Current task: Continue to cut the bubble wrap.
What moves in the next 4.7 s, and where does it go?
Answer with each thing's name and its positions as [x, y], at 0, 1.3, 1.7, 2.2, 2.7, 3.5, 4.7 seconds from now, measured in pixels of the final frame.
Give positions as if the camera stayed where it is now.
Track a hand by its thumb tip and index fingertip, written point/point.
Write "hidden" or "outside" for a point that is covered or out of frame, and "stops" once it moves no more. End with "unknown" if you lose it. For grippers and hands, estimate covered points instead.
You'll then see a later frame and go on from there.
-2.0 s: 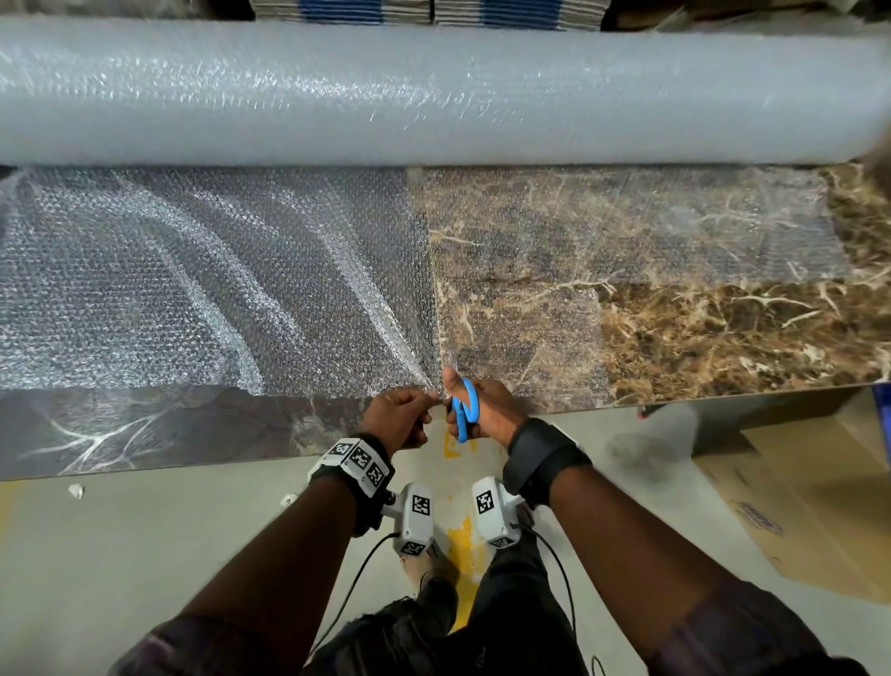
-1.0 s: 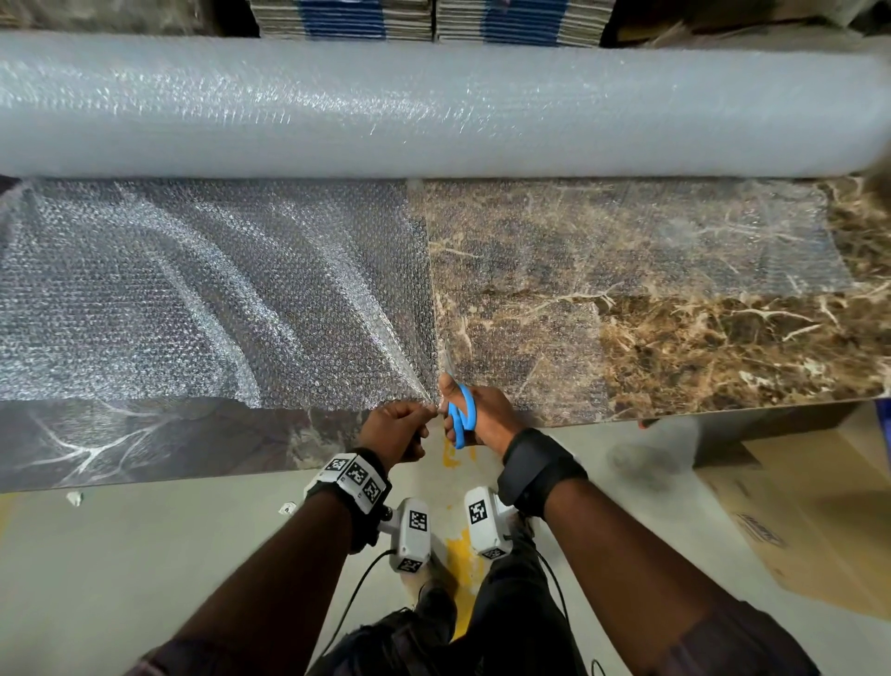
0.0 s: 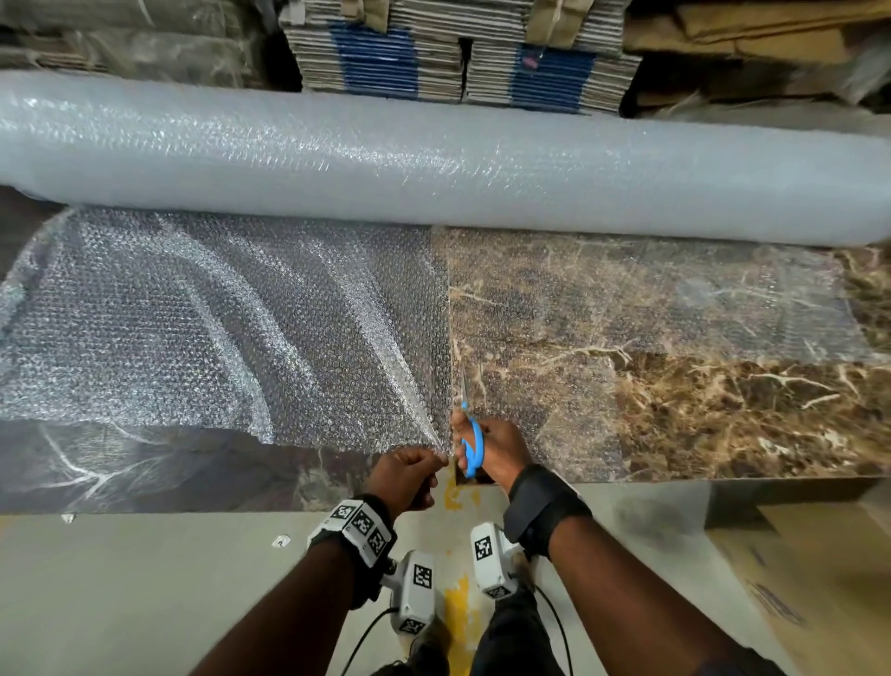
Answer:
blue-handled scissors: [472, 426] [470, 410] [476, 414] [471, 390] [470, 394] [497, 398] [547, 320]
large unrolled bubble wrap sheet: [362, 329] [361, 329] [365, 330] [364, 329] [365, 329] [366, 330] [384, 322]
right hand: [450, 412]/[456, 449] [445, 397]/[452, 427] [456, 390]/[454, 425] [451, 367]/[454, 402] [446, 376]/[454, 415] [472, 405]/[483, 408] [567, 332]/[564, 314]

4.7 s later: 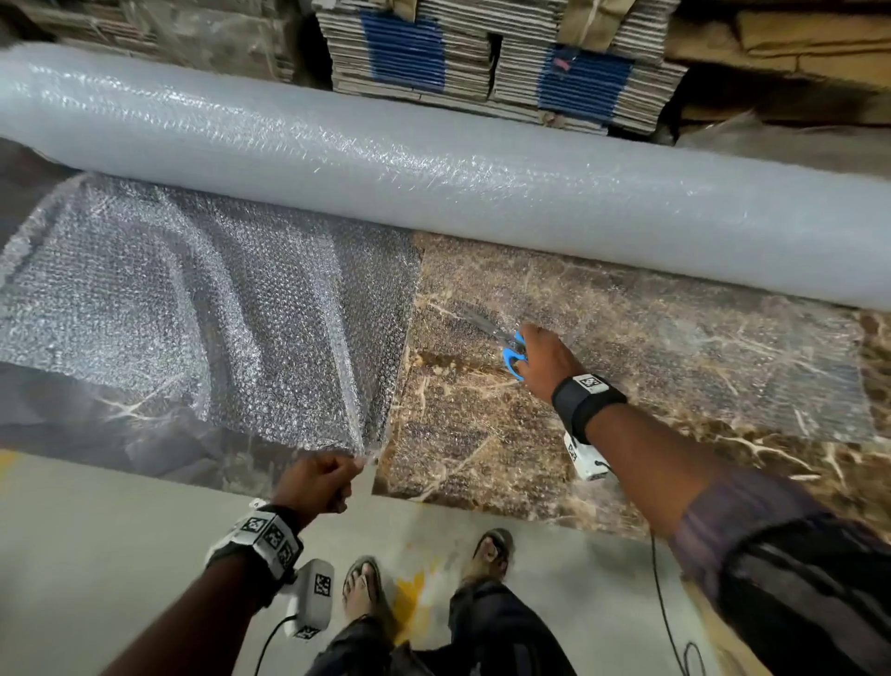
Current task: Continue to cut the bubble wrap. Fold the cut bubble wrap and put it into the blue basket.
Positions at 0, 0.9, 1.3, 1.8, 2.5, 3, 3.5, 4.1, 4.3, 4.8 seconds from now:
small cut bubble wrap piece: [494, 443] [491, 442] [502, 429] [515, 439] [502, 453] [507, 449] [509, 455] [562, 508] [605, 582] outside
left hand: [360, 463]/[349, 484] [442, 395]/[439, 373] [442, 381]/[442, 371] [439, 438]/[451, 434] [455, 468]/[450, 462] [468, 474]/[477, 437] [450, 464]/[457, 438] [482, 496]/[488, 485] [514, 562]/[521, 552] outside
right hand: [522, 361]/[524, 340] [557, 407]/[554, 403] [571, 383]/[571, 385] [586, 437]/[587, 438] [563, 440]/[573, 443] [542, 472]/[550, 416] [571, 442]/[569, 435] [623, 510]/[612, 492] [666, 575]/[657, 569] outside

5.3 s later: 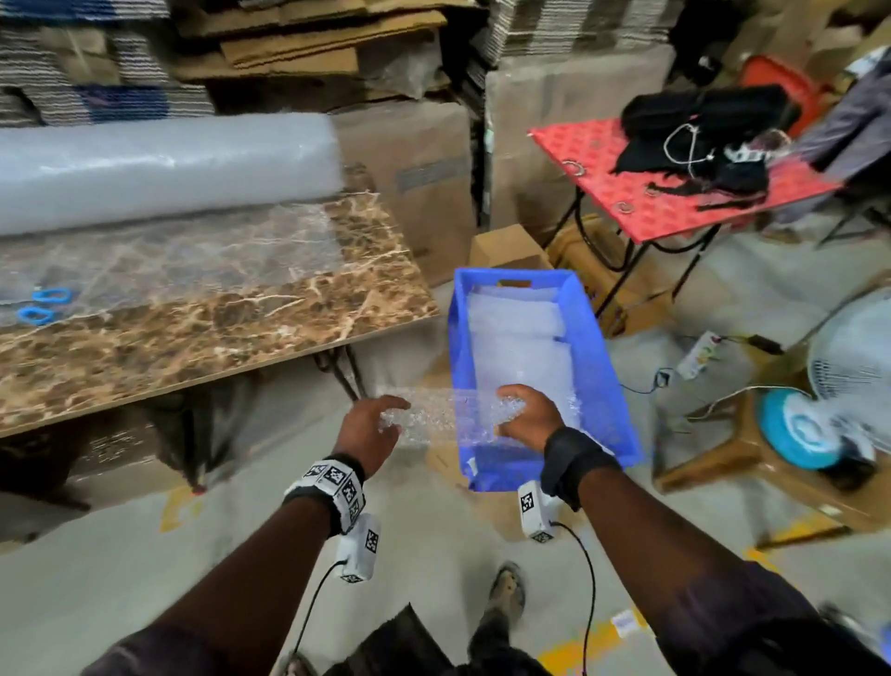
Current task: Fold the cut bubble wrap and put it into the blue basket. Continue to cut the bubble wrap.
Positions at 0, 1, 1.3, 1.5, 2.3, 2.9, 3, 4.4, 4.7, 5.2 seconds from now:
small cut bubble wrap piece: [451, 417] [553, 433] [545, 438] [542, 438] [535, 443] [534, 439] [534, 439] hidden hidden hidden
left hand: [398, 432]/[410, 412] [520, 424]/[508, 430] [520, 439]/[503, 441] [517, 444]/[499, 441] [515, 439]/[508, 442] [514, 432]/[508, 431] [513, 425]/[509, 421] [275, 432]/[280, 428] [35, 486]/[50, 479] outside
right hand: [501, 435]/[499, 398] [586, 434]/[575, 434] [569, 450]/[571, 447] [563, 449]/[569, 450] [544, 444]/[541, 446] [541, 422]/[538, 429] [543, 413]/[537, 415] [319, 375]/[342, 391] [110, 389]/[149, 402] outside

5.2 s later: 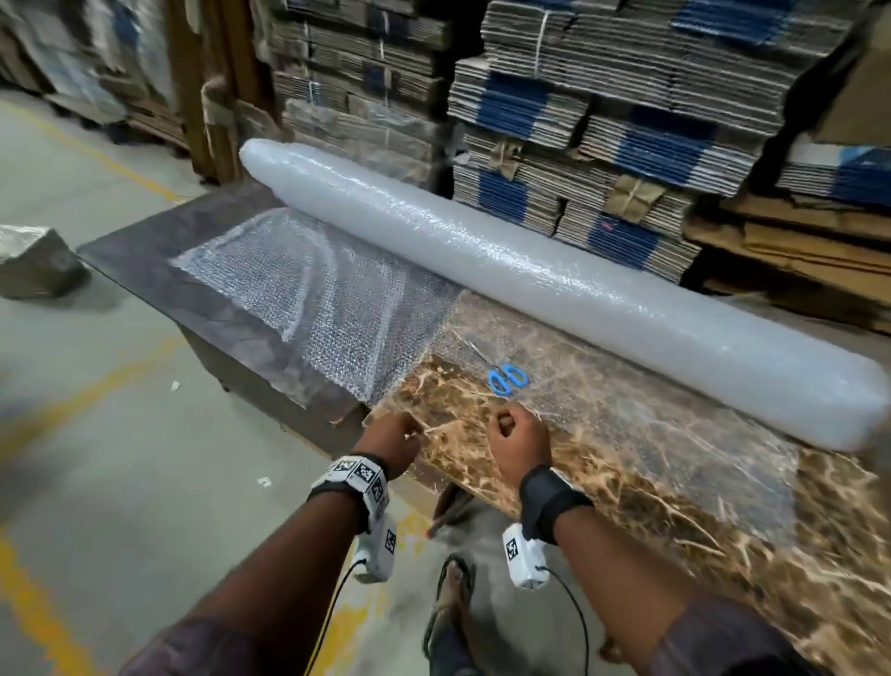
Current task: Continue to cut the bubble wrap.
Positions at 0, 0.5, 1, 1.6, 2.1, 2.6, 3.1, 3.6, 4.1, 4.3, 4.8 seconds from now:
blue-handled scissors: [498, 372] [494, 371] [495, 365] [468, 364] [458, 347] [452, 351] [453, 349] [439, 345] [436, 345] [435, 340] [428, 333]
large unrolled bubble wrap sheet: [376, 318] [376, 318] [369, 314] [367, 305] [366, 304] [366, 303] [365, 302] [364, 303] [361, 305] [360, 308] [347, 308]
left hand: [417, 436]/[421, 429] [420, 369]/[420, 366] [412, 382]/[415, 382] [411, 367]/[410, 367] [411, 365]/[409, 360] [409, 366]/[408, 362] [408, 370]/[407, 366] [409, 370]/[408, 366] [408, 375]/[407, 371] [400, 375]/[388, 352] [390, 374]/[362, 349]
right hand: [493, 421]/[493, 424] [499, 373]/[504, 367] [496, 373]/[505, 365] [462, 366]/[469, 372] [447, 334]/[454, 361] [441, 345]/[448, 361] [440, 337]/[448, 363] [429, 339]/[434, 353] [430, 350]/[434, 353] [424, 336]/[432, 354] [414, 323]/[426, 347]

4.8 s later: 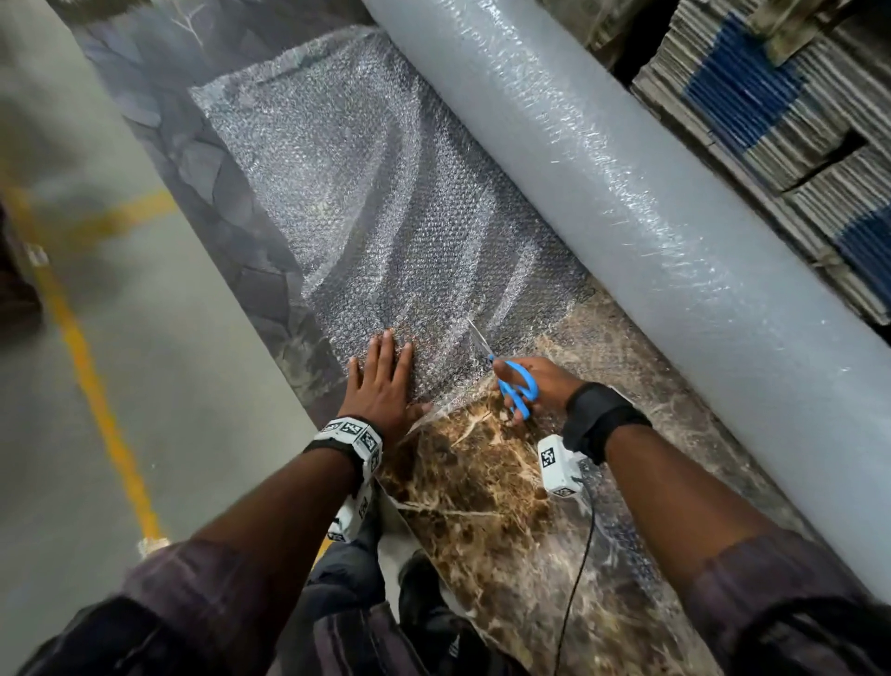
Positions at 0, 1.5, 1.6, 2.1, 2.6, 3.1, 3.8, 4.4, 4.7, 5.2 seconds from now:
blue-handled scissors: [507, 372] [478, 328] [475, 327] [474, 325] [458, 307] [459, 304] [447, 289] [451, 298] [467, 325] [465, 326]
left hand: [431, 400]/[406, 342] [429, 408]/[407, 347] [428, 408]/[408, 348] [429, 410]/[407, 348] [428, 411]/[408, 349] [427, 411]/[407, 350] [426, 414]/[406, 351] [425, 412]/[406, 351] [415, 397]/[407, 353] [365, 331]/[374, 327]
right hand: [488, 359]/[497, 384] [461, 315]/[474, 349] [457, 316]/[472, 347] [455, 315]/[471, 345] [440, 293]/[457, 327] [439, 296]/[457, 326] [426, 274]/[444, 310] [433, 284]/[448, 317] [446, 327]/[468, 345] [438, 333]/[459, 320]

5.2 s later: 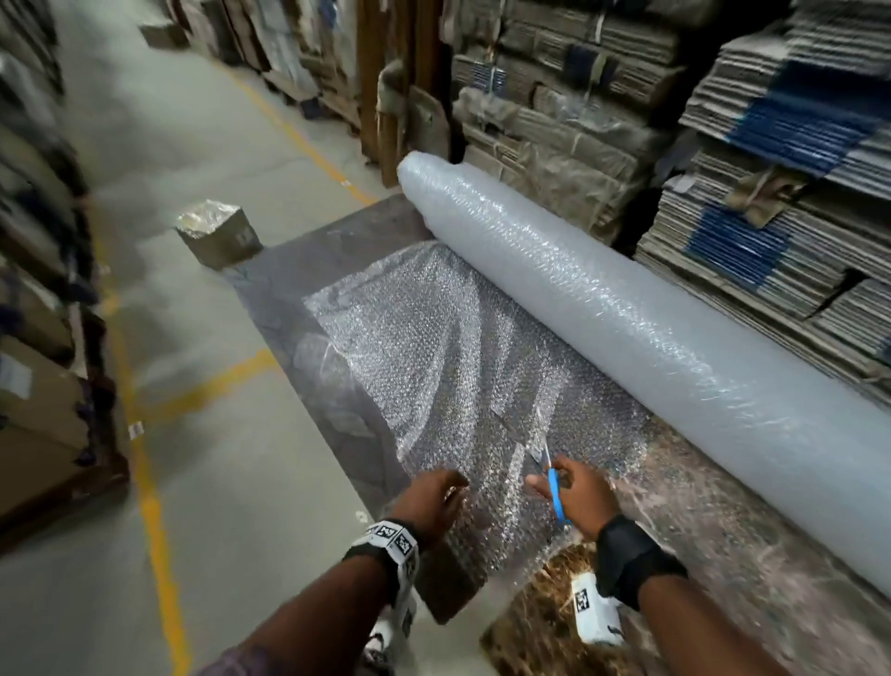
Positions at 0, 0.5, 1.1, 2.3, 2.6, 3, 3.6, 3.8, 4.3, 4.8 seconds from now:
blue-handled scissors: [551, 478] [516, 483] [409, 462] [347, 474] [358, 468] [363, 469] [361, 467] [367, 460] [380, 457] [370, 463]
large unrolled bubble wrap sheet: [494, 397] [494, 397] [481, 386] [478, 382] stops
left hand: [461, 490]/[467, 485] [389, 461]/[417, 430] [375, 450]/[387, 447] [395, 440]/[404, 436] [389, 445]/[402, 434] [396, 442]/[405, 434] stops
right hand: [528, 486]/[543, 471] [505, 484]/[528, 468] [397, 443]/[394, 458] [350, 450]/[341, 469] [362, 443]/[351, 464] [366, 444]/[356, 468] [367, 440]/[355, 466] [373, 432]/[360, 458] [383, 431]/[371, 456] [379, 438]/[363, 460]

